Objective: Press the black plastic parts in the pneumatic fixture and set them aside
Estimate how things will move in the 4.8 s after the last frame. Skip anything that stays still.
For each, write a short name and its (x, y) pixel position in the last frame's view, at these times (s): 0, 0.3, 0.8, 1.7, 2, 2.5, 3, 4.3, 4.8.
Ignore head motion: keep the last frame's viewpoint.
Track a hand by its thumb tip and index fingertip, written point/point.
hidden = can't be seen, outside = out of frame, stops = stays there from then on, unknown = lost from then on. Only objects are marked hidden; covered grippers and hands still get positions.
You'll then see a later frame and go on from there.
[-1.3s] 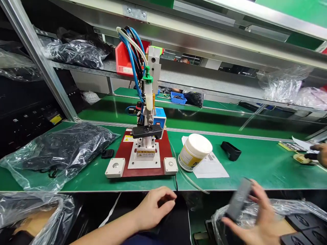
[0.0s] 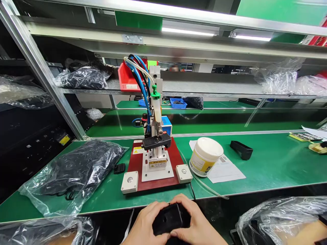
black plastic housing shell: (170, 219) (168, 218) (158, 187) (156, 181) (157, 184) (162, 172) (157, 136) stops
left hand: (164, 235)/(170, 206) (164, 232)/(166, 206) (151, 193)/(144, 173) (138, 177)/(139, 163) (156, 183)/(158, 172) (153, 179)/(153, 160) (150, 138)/(149, 128) (144, 130)/(151, 131) (144, 130)/(150, 131)
right hand: (172, 236)/(171, 207) (175, 234)/(175, 205) (169, 200)/(170, 175) (165, 197)/(169, 175) (162, 221)/(168, 199) (169, 188)/(169, 165) (161, 141)/(160, 132) (161, 143)/(161, 136) (161, 144)/(164, 132)

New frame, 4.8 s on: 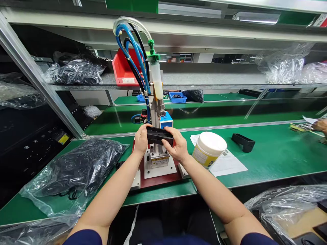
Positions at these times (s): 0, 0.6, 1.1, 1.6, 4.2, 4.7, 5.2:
black plastic housing shell: (159, 135) (159, 138) (177, 177) (208, 186) hidden hidden hidden
left hand: (145, 128)/(151, 128) (143, 131)/(148, 130) (177, 183)/(175, 169) (203, 199)/(197, 181) (59, 202)/(61, 216) (16, 218)/(34, 214) outside
right hand: (163, 141)/(166, 129) (164, 143)/(167, 130) (193, 186)/(188, 158) (222, 209)/(214, 184) unknown

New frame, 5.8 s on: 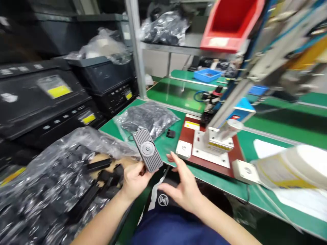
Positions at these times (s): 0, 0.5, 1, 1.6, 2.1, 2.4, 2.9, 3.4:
black ribbed plastic plate: (148, 150) (250, 130) (238, 124) (238, 126) stops
black rubber O-ring: hidden hidden (213, 129) (217, 130) (217, 137) (231, 143) hidden hidden
left hand: (155, 168)/(148, 174) (211, 128)/(209, 124) (237, 117)/(228, 116) (238, 116)/(228, 117) (222, 120)/(217, 122) (242, 125)/(235, 129) (233, 136)/(242, 122) (237, 136)/(241, 127)
right hand: (160, 185)/(171, 154) (258, 145)/(271, 129) (248, 135)/(250, 121) (247, 135)/(247, 124) (250, 150)/(256, 137) (246, 155)/(232, 147) (247, 127)/(239, 127) (240, 133)/(244, 122)

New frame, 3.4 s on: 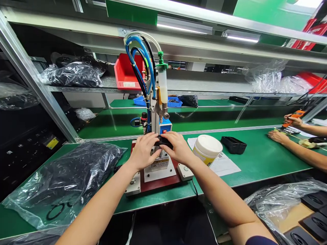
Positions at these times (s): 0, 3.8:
left hand: (160, 149)/(160, 141) (135, 195)/(135, 181)
right hand: (161, 146)/(160, 137) (211, 226)/(206, 221)

